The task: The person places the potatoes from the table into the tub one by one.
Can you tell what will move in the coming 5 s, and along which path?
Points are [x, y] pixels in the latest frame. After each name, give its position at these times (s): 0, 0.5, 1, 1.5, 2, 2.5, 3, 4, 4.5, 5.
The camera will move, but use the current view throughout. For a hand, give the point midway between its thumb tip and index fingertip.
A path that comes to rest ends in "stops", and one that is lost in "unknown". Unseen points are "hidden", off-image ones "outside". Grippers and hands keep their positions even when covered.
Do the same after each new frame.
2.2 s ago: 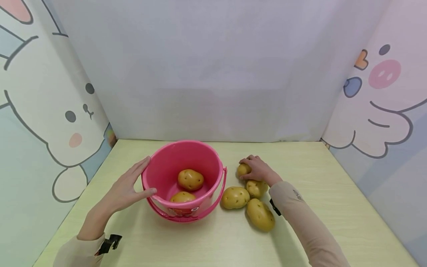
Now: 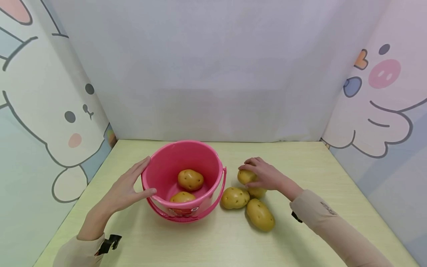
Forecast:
yellow potato: [248, 177] [250, 178] [252, 179] [254, 177] [254, 176] [255, 170] [254, 166] [242, 156] [231, 152] [215, 154]
right hand: [243, 180] [246, 181] [248, 183] [249, 181] [249, 180] [250, 175] [249, 172] [236, 162] [224, 158] [207, 159]

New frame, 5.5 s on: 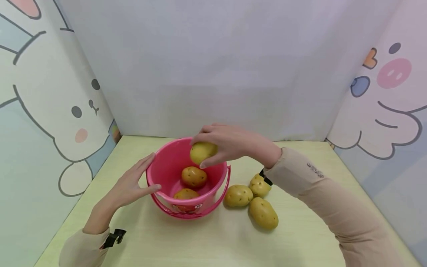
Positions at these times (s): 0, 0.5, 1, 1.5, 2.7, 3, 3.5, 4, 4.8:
yellow potato: [204, 153] [190, 148] [183, 147] [185, 149] [207, 190] stops
right hand: [196, 157] [183, 154] [175, 152] [175, 152] [179, 150] [185, 150] [195, 149] [211, 153] [232, 158]

